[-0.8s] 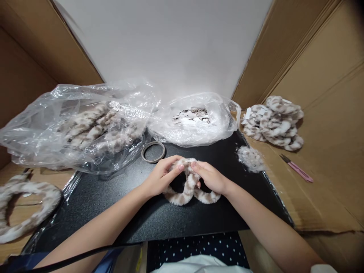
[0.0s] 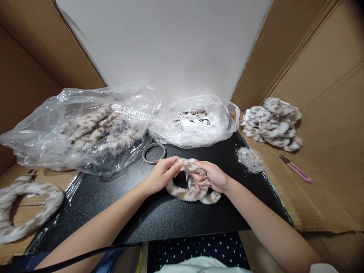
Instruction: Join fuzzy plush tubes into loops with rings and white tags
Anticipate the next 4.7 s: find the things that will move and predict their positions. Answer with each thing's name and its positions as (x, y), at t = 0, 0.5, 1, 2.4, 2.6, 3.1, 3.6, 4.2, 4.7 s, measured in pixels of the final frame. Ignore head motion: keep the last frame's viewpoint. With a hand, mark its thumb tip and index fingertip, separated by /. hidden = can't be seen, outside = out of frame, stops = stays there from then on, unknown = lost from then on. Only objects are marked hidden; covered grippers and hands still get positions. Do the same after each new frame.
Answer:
spotted plush loop with white tag: (187, 180) (185, 183) (168, 203) outside outside outside outside outside outside
left hand: (184, 163)/(180, 172) (186, 165)/(183, 176) (173, 187)/(180, 179) (1, 206)/(3, 191) outside/(4, 195) outside/(4, 196) outside outside (0, 197)/(9, 190)
right hand: (191, 160)/(197, 174) (190, 168)/(191, 177) (175, 187)/(180, 193) (192, 165)/(190, 167) (193, 165)/(190, 167) (193, 164)/(190, 166) (192, 164)/(190, 166) (195, 159)/(193, 161) (200, 154)/(199, 155)

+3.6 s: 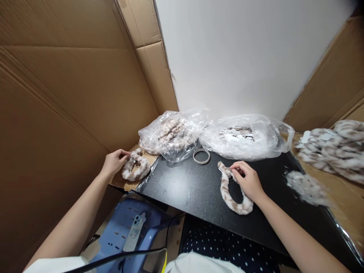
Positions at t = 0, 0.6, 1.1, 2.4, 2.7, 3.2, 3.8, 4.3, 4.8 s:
spotted plush loop with white tag: (136, 166) (137, 166) (138, 166) (133, 162) (133, 162) (136, 166) (138, 162) (229, 169) (226, 175)
left hand: (129, 157)/(129, 156) (131, 158)/(130, 158) (134, 157)/(135, 155) (181, 126)/(179, 123) (189, 150)/(190, 146) (135, 153)/(130, 151) (137, 135)/(144, 138) (225, 161)/(228, 160) (226, 164)/(227, 163)
right hand: (233, 169)/(230, 171) (236, 166)/(234, 167) (241, 163)/(239, 164) (243, 163)/(240, 165) (241, 164)/(239, 165) (244, 165)/(243, 164) (240, 165)/(238, 165) (229, 161)/(226, 158) (228, 164)/(229, 162)

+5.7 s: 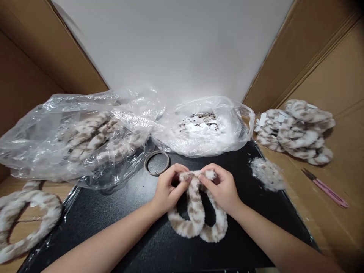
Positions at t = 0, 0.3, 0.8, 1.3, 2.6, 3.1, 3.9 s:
spotted plush loop with white tag: (187, 205) (186, 200) (198, 198) (199, 203) (202, 196) stops
left hand: (189, 177)/(187, 178) (190, 172)/(183, 176) (191, 174)/(182, 177) (193, 177)/(194, 175) (191, 182)/(195, 182) (190, 180)/(189, 192) (193, 180)/(187, 189)
right hand: (199, 176)/(201, 176) (199, 175)/(199, 169) (204, 178)/(201, 174) (198, 174)/(201, 179) (203, 168)/(202, 175) (198, 185)/(197, 166) (202, 181)/(194, 174)

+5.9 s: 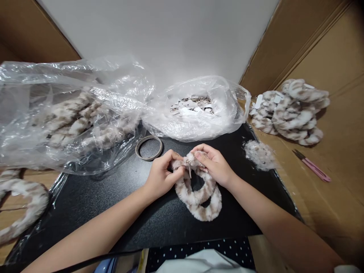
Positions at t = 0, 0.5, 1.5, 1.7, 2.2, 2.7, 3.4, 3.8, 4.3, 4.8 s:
left hand: (182, 166)/(181, 165) (181, 159)/(175, 161) (187, 162)/(179, 162) (186, 162)/(179, 162) (184, 161)/(178, 161) (186, 163)/(179, 163) (185, 162)/(180, 162) (184, 159)/(183, 160) (185, 159)/(184, 159) (184, 165)/(186, 159)
right hand: (193, 152)/(192, 154) (192, 168)/(189, 149) (189, 170)/(185, 151) (194, 165)/(184, 153) (194, 165)/(183, 153) (197, 153)/(190, 154) (190, 171)/(184, 152) (198, 164)/(183, 154) (194, 164)/(183, 150) (194, 160)/(187, 158)

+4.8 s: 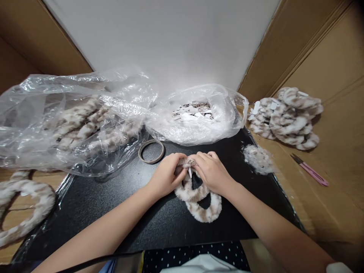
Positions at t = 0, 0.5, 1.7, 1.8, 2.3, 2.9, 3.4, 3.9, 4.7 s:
spotted plush loop with white tag: (192, 180) (192, 174) (192, 179) (192, 179) (193, 176) (193, 172) (193, 173) stops
left hand: (185, 168)/(187, 162) (184, 162)/(180, 167) (185, 164)/(184, 171) (185, 164)/(184, 171) (183, 160)/(180, 168) (181, 159)/(178, 167) (181, 159)/(178, 169) (179, 156)/(178, 166) (180, 156)/(177, 167)
right hand: (194, 164)/(188, 162) (196, 160)/(190, 158) (192, 162)/(194, 170) (192, 162)/(195, 170) (194, 158)/(197, 165) (198, 157)/(200, 164) (199, 154)/(205, 164) (197, 157)/(198, 164) (196, 156)/(199, 166)

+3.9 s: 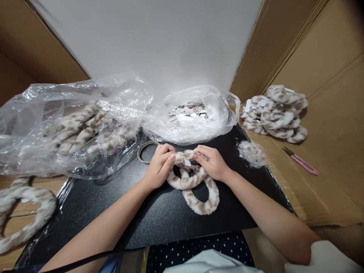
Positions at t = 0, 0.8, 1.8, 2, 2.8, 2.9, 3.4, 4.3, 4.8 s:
spotted plush loop with white tag: (187, 170) (188, 170) (173, 181) (114, 203) (22, 217) (24, 211) stops
spotted plush tube loop: (200, 192) (200, 192) (200, 192) (200, 192) (200, 192) (200, 192) (200, 192) (203, 183) (204, 183)
left hand: (175, 154)/(175, 164) (177, 154)/(175, 165) (150, 168)/(152, 179) (67, 197)/(76, 210) outside outside (155, 179)/(155, 178) (189, 164)/(189, 160) (187, 165)/(189, 162)
right hand: (192, 154)/(194, 161) (192, 153)/(196, 163) (168, 165)/(176, 175) (95, 194)/(110, 202) outside/(21, 196) (34, 187)/(46, 184) (189, 161)/(190, 158) (192, 162)/(191, 163) (193, 165)/(195, 164)

